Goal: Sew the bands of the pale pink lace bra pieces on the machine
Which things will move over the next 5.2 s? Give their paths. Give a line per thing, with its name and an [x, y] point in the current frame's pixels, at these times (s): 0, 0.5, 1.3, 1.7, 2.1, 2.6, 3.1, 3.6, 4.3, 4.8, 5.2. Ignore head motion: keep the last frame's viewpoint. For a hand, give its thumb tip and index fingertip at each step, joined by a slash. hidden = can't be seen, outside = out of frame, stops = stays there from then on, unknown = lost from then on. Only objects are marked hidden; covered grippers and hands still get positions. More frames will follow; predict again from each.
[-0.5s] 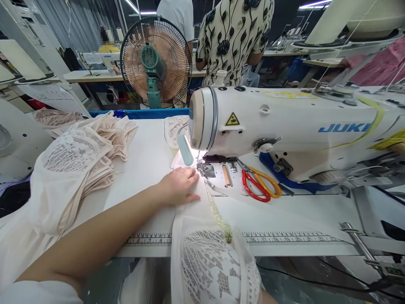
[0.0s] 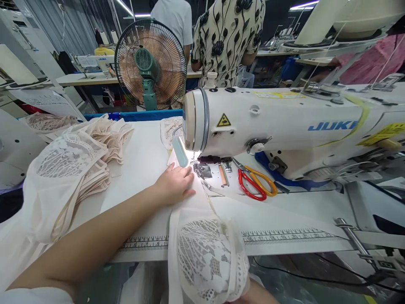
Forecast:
pale pink lace bra piece: [204, 253] [191, 245] [178, 223] [171, 218] [169, 216] [171, 216] [175, 230] [174, 230] [174, 232] [175, 232] [173, 218]
left hand: [194, 191]/[193, 177] [197, 199]/[194, 196] [201, 191]/[197, 192] [199, 190]/[197, 186] [199, 187]/[196, 182] [189, 193]/[192, 176] [184, 214]/[187, 218] [182, 205]/[190, 197] [188, 212]/[194, 214] [194, 221]/[203, 210] [192, 202]/[199, 198]

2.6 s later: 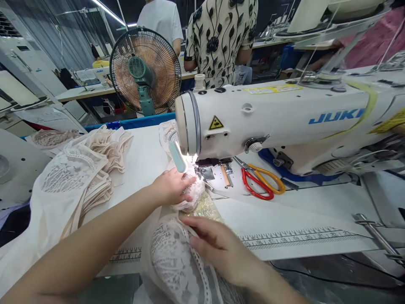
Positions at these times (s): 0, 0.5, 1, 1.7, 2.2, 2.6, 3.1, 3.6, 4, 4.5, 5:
pale pink lace bra piece: [174, 224] [180, 238] [179, 238] [179, 240] [180, 241] [177, 226] [175, 212] [171, 203] [171, 194] [168, 208] [182, 206]
left hand: [192, 198]/[194, 180] [187, 221]/[191, 225] [186, 211]/[193, 202] [191, 219]/[198, 220] [198, 228]/[206, 215] [195, 208]/[202, 203] [187, 190]/[198, 190] [189, 180]/[195, 181] [185, 173]/[190, 173] [183, 190]/[187, 196] [183, 181]/[182, 182]
right hand: [189, 237]/[179, 220] [215, 197]/[206, 198] [207, 196]/[203, 198] [213, 210]/[215, 218] [217, 229]/[203, 222] [212, 218]/[201, 207] [206, 209]/[198, 196] [204, 208]/[199, 197] [205, 208]/[199, 198] [211, 206]/[206, 200] [194, 220]/[187, 220]

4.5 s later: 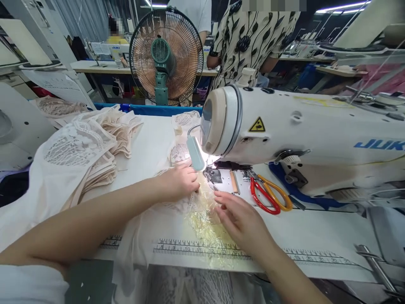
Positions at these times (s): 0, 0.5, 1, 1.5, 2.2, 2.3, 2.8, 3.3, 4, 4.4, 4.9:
pale pink lace bra piece: [172, 203] [188, 204] [190, 208] [191, 203] [191, 197] [192, 197] [192, 189] [192, 178] [197, 180] [199, 185] [199, 184]
left hand: [191, 188]/[193, 194] [192, 178]/[190, 179] [188, 191]/[197, 183] [194, 185]/[197, 179] [192, 176]/[196, 175] [187, 177]/[192, 177] [185, 201]/[186, 171] [182, 177]/[185, 158] [194, 211]/[194, 189] [195, 201]/[195, 180] [193, 189]/[195, 171]
right hand: [219, 209]/[213, 202] [201, 220]/[192, 218] [215, 211]/[206, 197] [216, 204]/[206, 191] [215, 198]/[207, 187] [218, 201]/[210, 192] [224, 214]/[210, 201] [214, 200]/[206, 183] [214, 206]/[209, 195] [221, 214]/[212, 202] [229, 223]/[217, 213]

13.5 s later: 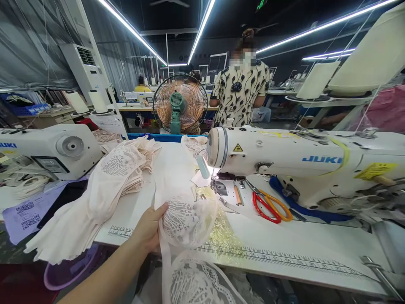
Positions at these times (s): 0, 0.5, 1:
pale pink lace bra piece: [187, 241] [205, 238] [222, 238]
left hand: [172, 205]/[176, 201] [199, 215]/[200, 219] unknown

